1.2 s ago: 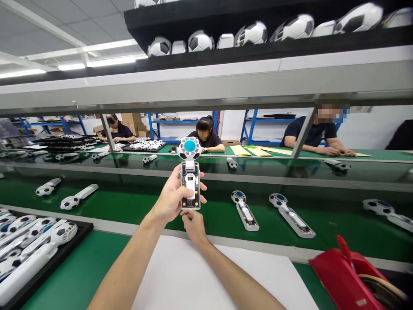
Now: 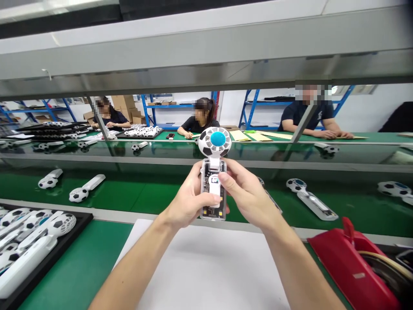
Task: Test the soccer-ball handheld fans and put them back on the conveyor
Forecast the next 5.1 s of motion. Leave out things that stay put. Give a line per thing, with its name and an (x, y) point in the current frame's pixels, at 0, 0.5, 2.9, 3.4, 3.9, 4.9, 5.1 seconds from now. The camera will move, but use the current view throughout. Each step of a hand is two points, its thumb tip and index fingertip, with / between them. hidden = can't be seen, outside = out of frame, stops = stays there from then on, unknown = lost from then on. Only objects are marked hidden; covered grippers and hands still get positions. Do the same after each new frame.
soccer-ball handheld fan: (214, 173) (213, 172) hidden (233, 172) (228, 177) (246, 200) (246, 200)
soccer-ball handheld fan: (86, 188) (86, 188) (86, 188) (132, 186) (137, 186) (163, 183) (170, 185)
left hand: (225, 196)/(216, 165) (224, 197)/(215, 165) (157, 160)/(158, 160) (134, 179)/(134, 180) unknown

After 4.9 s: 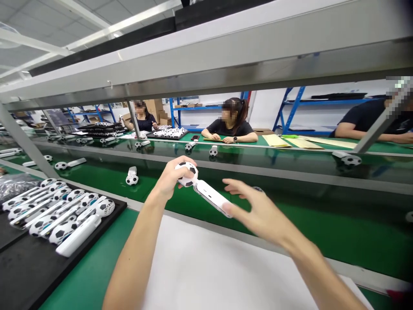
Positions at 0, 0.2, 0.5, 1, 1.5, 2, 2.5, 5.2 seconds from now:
soccer-ball handheld fan: (203, 188) (208, 190) (215, 194) (227, 186) (230, 177) (206, 197) (202, 200) hidden
left hand: (192, 174)/(195, 168) (198, 178)/(202, 170) (203, 166)/(206, 170) (187, 163)/(189, 165) (184, 167)/(185, 167) (190, 150)/(205, 173) (192, 151)/(200, 174) (201, 178)/(201, 183)
right hand: (228, 198)/(225, 181) (221, 215)/(209, 189) (227, 216)/(211, 194) (231, 203)/(225, 179) (232, 198)/(231, 173) (219, 218)/(207, 193) (214, 223)/(205, 190) unknown

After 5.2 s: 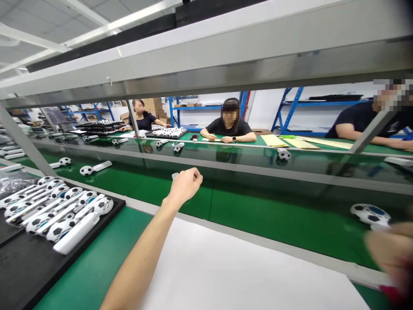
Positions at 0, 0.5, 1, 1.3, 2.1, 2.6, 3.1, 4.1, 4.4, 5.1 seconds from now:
soccer-ball handheld fan: hidden (239, 190) (245, 182) (245, 183) (247, 189) (261, 193) (389, 223) stops
soccer-ball handheld fan: (176, 177) (188, 184) (192, 184) (196, 187) (207, 189) (209, 182) (213, 180) (211, 191) (210, 195) (208, 194)
left hand: (200, 175)/(200, 180) (197, 196)/(196, 186) (193, 169)/(191, 169) (197, 172)/(198, 173) (216, 183)/(211, 176) (201, 164)/(203, 159) (199, 164)/(206, 154) (196, 166)/(204, 173) stops

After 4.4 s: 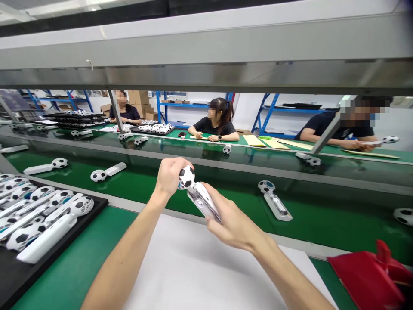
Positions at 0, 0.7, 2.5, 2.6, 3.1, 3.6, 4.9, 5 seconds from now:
soccer-ball handheld fan: (198, 191) (197, 191) (257, 188) (246, 192) (236, 199) (244, 199) (278, 209) (278, 209)
soccer-ball handheld fan: (108, 172) (108, 172) (134, 175) (136, 175) (142, 177) (163, 177) (209, 183) (207, 182)
left hand: (185, 163)/(193, 172) (186, 162)/(192, 172) (139, 172)/(135, 169) (139, 177)/(132, 172) (144, 180)/(135, 177) (161, 173)/(158, 176) (202, 180)/(194, 156) (202, 179)/(193, 155)
right hand: (211, 218)/(196, 186) (207, 214)/(197, 186) (240, 182)/(237, 182) (228, 183)/(229, 182) (231, 192)/(233, 192) (231, 187)/(231, 180) (226, 198)/(221, 175) (225, 199)/(219, 177)

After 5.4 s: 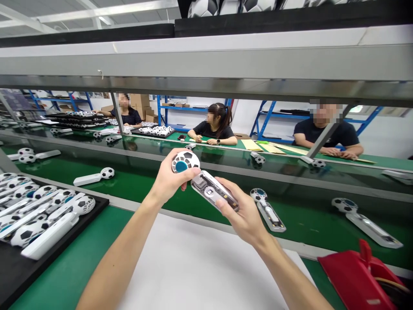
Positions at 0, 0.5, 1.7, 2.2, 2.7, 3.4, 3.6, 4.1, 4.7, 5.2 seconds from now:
soccer-ball handheld fan: (203, 181) (200, 183) (224, 198) (236, 194) (243, 191) (235, 195) (236, 200) (237, 199) (244, 200) (261, 205)
soccer-ball handheld fan: (94, 177) (94, 177) (94, 177) (94, 177) (124, 183) (132, 184) (135, 188) (164, 162) (211, 176) (212, 184)
left hand: (201, 168)/(191, 154) (202, 167)/(189, 156) (219, 185)/(217, 174) (155, 164)/(158, 167) (150, 171)/(148, 176) (150, 183)/(142, 178) (152, 183)/(143, 181) (156, 151)/(154, 152) (178, 153)/(197, 159) (183, 155)/(205, 162)
right hand: (217, 199)/(214, 181) (214, 198)/(210, 183) (209, 210)/(213, 202) unknown

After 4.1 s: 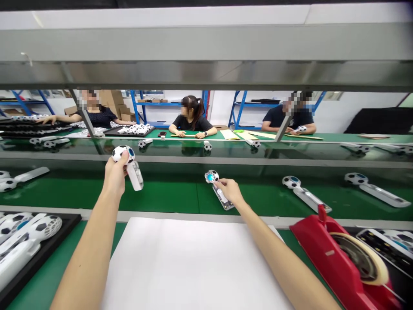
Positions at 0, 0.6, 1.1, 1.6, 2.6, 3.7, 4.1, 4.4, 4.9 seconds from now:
soccer-ball handheld fan: (219, 189) (223, 191) (232, 195) stops
soccer-ball handheld fan: (130, 166) (157, 178) (167, 186) (172, 189) (158, 191) (161, 197) (167, 196) (169, 199) (170, 199)
left hand: (128, 154)/(128, 156) (151, 153)/(172, 157) (156, 155)/(180, 159) (181, 167)/(172, 158) (184, 168)/(171, 154) (188, 172)/(174, 156) (197, 180)/(182, 161) (200, 182)/(182, 162) (201, 186)/(184, 162)
right hand: (214, 184)/(216, 186) (204, 174)/(200, 177) (187, 203)/(182, 195) (189, 207)/(183, 194) (186, 213)/(179, 192) (185, 210)/(183, 199) (187, 198)/(188, 201) (189, 199)/(191, 202) (190, 201)/(189, 201)

